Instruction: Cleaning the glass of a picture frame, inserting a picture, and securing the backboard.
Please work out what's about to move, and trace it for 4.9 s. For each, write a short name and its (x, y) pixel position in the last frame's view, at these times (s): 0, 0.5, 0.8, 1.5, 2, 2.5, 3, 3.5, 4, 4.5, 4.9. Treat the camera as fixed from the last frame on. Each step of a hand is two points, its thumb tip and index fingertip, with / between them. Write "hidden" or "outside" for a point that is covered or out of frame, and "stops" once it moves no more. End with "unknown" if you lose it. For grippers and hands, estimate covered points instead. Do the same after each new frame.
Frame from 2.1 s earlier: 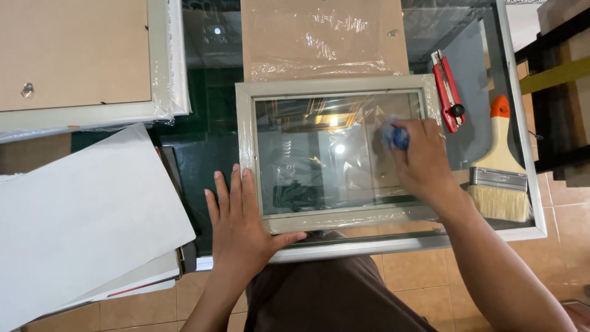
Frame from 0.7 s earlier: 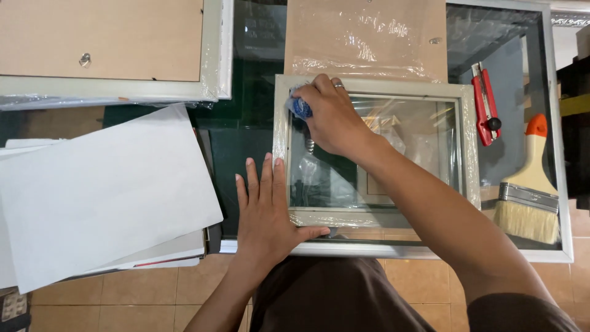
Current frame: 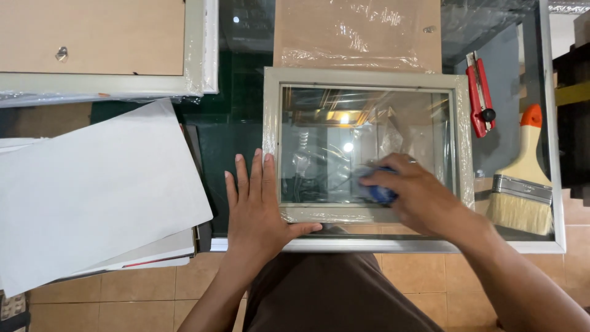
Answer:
blue and grey cleaning cloth: (378, 187) (345, 178) (290, 109) (413, 107) (449, 106) (462, 201) (306, 194) (432, 190) (365, 187) (346, 184) (417, 184)
right hand: (402, 198)/(362, 182) (364, 193)/(335, 168) (301, 123)/(289, 96) (416, 120)/(410, 97) (455, 118)/(459, 117) (488, 213)/(461, 199) (315, 195)/(309, 185) (461, 203)/(432, 182) (384, 194)/(368, 173) (357, 187)/(352, 172) (433, 199)/(416, 169)

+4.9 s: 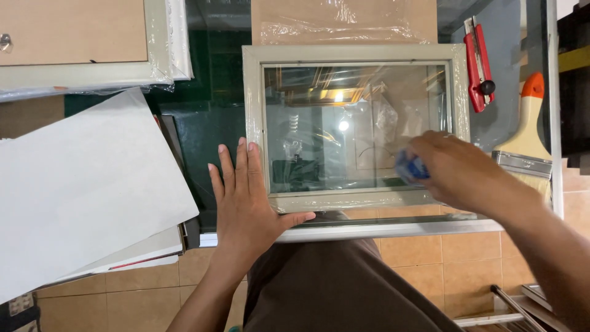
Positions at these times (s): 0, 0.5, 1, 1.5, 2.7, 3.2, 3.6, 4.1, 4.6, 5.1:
blue and grey cleaning cloth: (412, 166) (274, 83) (283, 186) (265, 83) (305, 116) (307, 127) (408, 129) (287, 151) (326, 161) (362, 195)
left hand: (317, 216)/(251, 148) (318, 219)/(252, 151) (317, 220)/(249, 151) (317, 219)/(251, 151) (316, 223)/(253, 152) (318, 222)/(253, 150) (319, 222)/(256, 151) (316, 221)/(255, 151) (317, 220)/(253, 149) (348, 181)/(365, 122)
right hand: (429, 181)/(411, 150) (286, 93)/(276, 69) (299, 203)/(277, 175) (273, 93)/(269, 69) (305, 126)/(311, 97) (309, 141)/(318, 101) (407, 142)/(413, 112) (301, 166)/(281, 136) (327, 173)/(326, 144) (374, 191)/(354, 159)

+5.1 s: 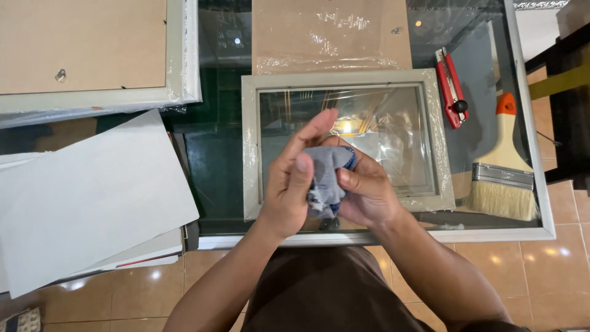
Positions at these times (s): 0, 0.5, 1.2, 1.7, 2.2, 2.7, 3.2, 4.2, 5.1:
blue and grey cleaning cloth: (327, 177) (327, 173) (287, 108) (324, 96) (417, 89) (426, 134) (355, 177) (400, 150) (421, 129)
left hand: (307, 159)/(328, 118) (327, 159)/(339, 134) (286, 107)/(274, 96) (322, 102)/(310, 89) (415, 94)/(405, 87) (422, 139)/(430, 128) (357, 194)/(362, 174) (392, 163)/(398, 146) (417, 129)/(412, 121)
right hand: (339, 175)/(324, 151) (331, 170)/(353, 134) (391, 179)/(385, 168) (393, 164)/(389, 151) (432, 127)/(436, 105) (446, 115)/(434, 106) (431, 122)/(433, 110) (440, 122)/(438, 109) (456, 115)/(441, 109)

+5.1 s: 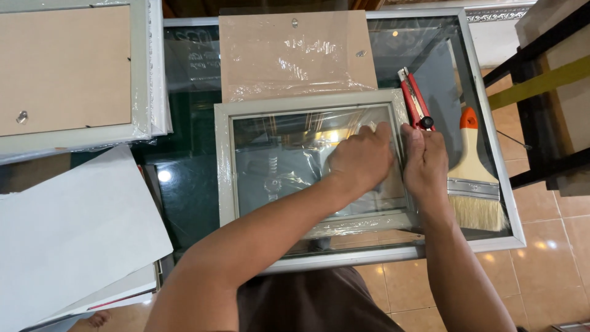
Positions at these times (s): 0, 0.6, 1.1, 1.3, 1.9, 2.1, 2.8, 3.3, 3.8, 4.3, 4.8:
blue and grey cleaning cloth: (385, 148) (257, 154) hidden hidden hidden hidden (397, 148) (376, 191) (290, 204) (363, 141) (229, 181)
left hand: (381, 147)/(376, 140) (256, 152)/(241, 148) (377, 121)/(374, 122) (373, 124)/(368, 124) (288, 124)/(278, 123) (350, 117)/(347, 119) (387, 144)/(395, 133) (367, 195)/(382, 189) (281, 215)/(291, 161) (261, 254)/(202, 182) (270, 253)/(212, 188)
right hand: (416, 133)/(403, 127) (405, 140)/(402, 127) (407, 144)/(399, 127) (407, 146)/(399, 128) (411, 147)/(401, 128) (409, 149)/(400, 128) (411, 146)/(399, 133) (405, 135)/(397, 124) (328, 202)/(326, 153) (368, 165)/(372, 131) (244, 197)/(228, 174)

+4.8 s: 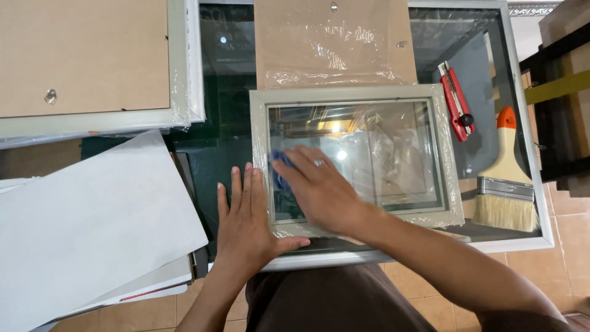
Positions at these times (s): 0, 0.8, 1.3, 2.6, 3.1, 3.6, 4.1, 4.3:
blue and grey cleaning cloth: (281, 169) (279, 134) (361, 168) (496, 52) stops
wide paintbrush with orange-tipped handle: (506, 172) (506, 172) (506, 172) (510, 169) (443, 130) (440, 110) (339, 182) (419, 173)
left hand: (310, 244)/(254, 175) (311, 245)/(257, 174) (305, 247)/(251, 174) (153, 209)/(114, 183) (312, 241)/(255, 179) (311, 239)/(255, 178) stops
right hand: (291, 185)/(276, 161) (299, 147)/(274, 123) (375, 176)/(361, 150) (487, 161)/(528, 170) (442, 119)/(437, 107) (427, 108)/(425, 87) (320, 186)/(315, 158) (399, 174)/(397, 146)

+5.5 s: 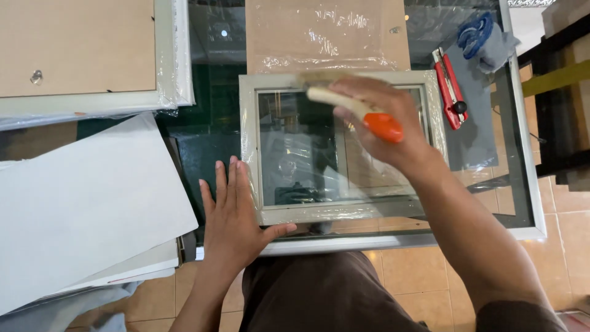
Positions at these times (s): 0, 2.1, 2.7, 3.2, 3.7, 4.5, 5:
wide paintbrush with orange-tipped handle: (339, 100) (510, 154) stops
city picture print with white back: (83, 212) (71, 218) (359, 205) (407, 221) (344, 153) (347, 144) (344, 143)
left hand: (297, 229)/(239, 166) (63, 288)/(83, 260) (333, 319)/(344, 305) (274, 239)/(268, 239) (293, 142)/(265, 100) (350, 148)/(340, 107) (333, 141)/(303, 100)
right hand: (337, 114)/(332, 88) (416, 187)/(424, 159) (393, 213)/(400, 189) (505, 235)/(540, 213) (417, 126)/(434, 107) (348, 138)/(351, 107) (359, 132)/(385, 93)

